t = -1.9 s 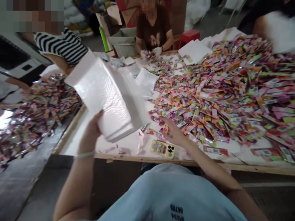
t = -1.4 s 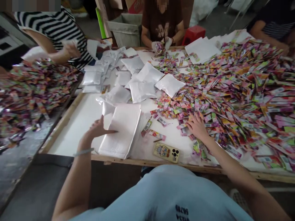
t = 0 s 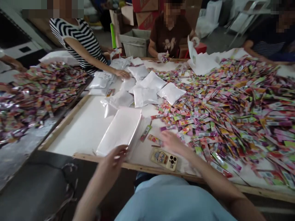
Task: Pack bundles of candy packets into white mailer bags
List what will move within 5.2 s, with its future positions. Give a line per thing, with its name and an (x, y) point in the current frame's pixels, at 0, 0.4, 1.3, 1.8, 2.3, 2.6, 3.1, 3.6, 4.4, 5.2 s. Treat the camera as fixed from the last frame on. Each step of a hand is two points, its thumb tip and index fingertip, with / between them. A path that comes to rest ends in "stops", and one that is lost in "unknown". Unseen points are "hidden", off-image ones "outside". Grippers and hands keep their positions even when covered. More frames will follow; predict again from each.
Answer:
bundle of mostly purple candy packets: hidden hidden (158, 133) (165, 143) (163, 144) (162, 148) (157, 143) (156, 142) (154, 139) (176, 133)
left hand: (122, 155)/(126, 147) (151, 133)/(153, 131) (166, 134)/(164, 134) (174, 150)/(170, 142) (169, 142)/(168, 144) (169, 145)/(167, 150) (164, 138)/(160, 140) (161, 137)/(159, 138) (162, 133)/(157, 131) (178, 136)/(175, 132)
right hand: (163, 141)/(160, 137) (183, 134)/(183, 132) (177, 133)/(176, 128) (195, 122)/(196, 110) (195, 117)/(196, 122) (182, 123)/(184, 120) (181, 113)/(178, 109) unknown

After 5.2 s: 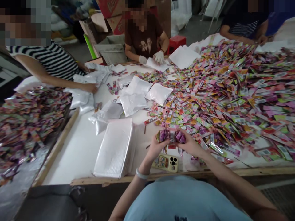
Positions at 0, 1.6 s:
bundle of mostly purple candy packets: (170, 136) (162, 158)
left hand: (171, 140)/(168, 136) (168, 157)/(166, 153)
right hand: (172, 143)/(172, 132) (179, 146)/(173, 135)

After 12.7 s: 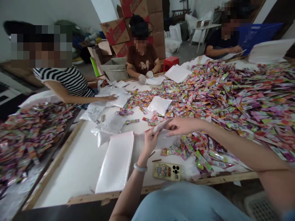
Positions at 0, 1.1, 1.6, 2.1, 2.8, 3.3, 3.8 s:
single white bubble mailer: (160, 127) (182, 137) (179, 134) (182, 152) (182, 163) (175, 160) (138, 111)
left hand: (160, 129)/(160, 134) (184, 132)/(187, 129) (177, 125)/(173, 111) (181, 132)/(180, 130) (172, 140)/(173, 145) (172, 144)/(170, 145) unknown
right hand: (164, 135)/(168, 134) (216, 129)/(211, 132) (231, 172)/(225, 150) (190, 136)/(190, 133) (196, 144)/(191, 147) (188, 139)/(186, 141) (187, 152)/(183, 144)

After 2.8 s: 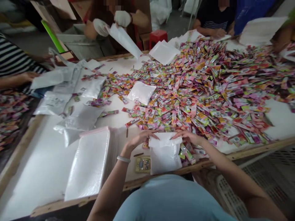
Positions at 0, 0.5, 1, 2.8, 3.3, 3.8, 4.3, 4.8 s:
single white bubble mailer: (165, 152) (158, 150) (114, 101) stops
bundle of green and pink candy packets: hidden hidden hidden hidden hidden (156, 137) (161, 148) (164, 143)
right hand: (178, 138)/(173, 141) (169, 135)/(167, 135) (168, 147)/(165, 139) unknown

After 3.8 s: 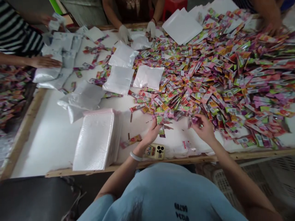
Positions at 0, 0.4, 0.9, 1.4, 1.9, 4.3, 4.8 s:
bundle of green and pink candy packets: (161, 125) (165, 136) (168, 132) (166, 140) (166, 136) (165, 146) hidden
left hand: (164, 124)/(166, 120) (171, 134)/(170, 132) (174, 127)/(170, 129) (170, 138)/(171, 134) (175, 134)/(171, 131) (171, 147)/(171, 139) unknown
right hand: (192, 123)/(192, 116) (176, 142)/(168, 135) (175, 139)/(173, 138) (205, 129)/(206, 126) (194, 125)/(197, 118) (207, 117)/(206, 114) (212, 120)/(210, 121)

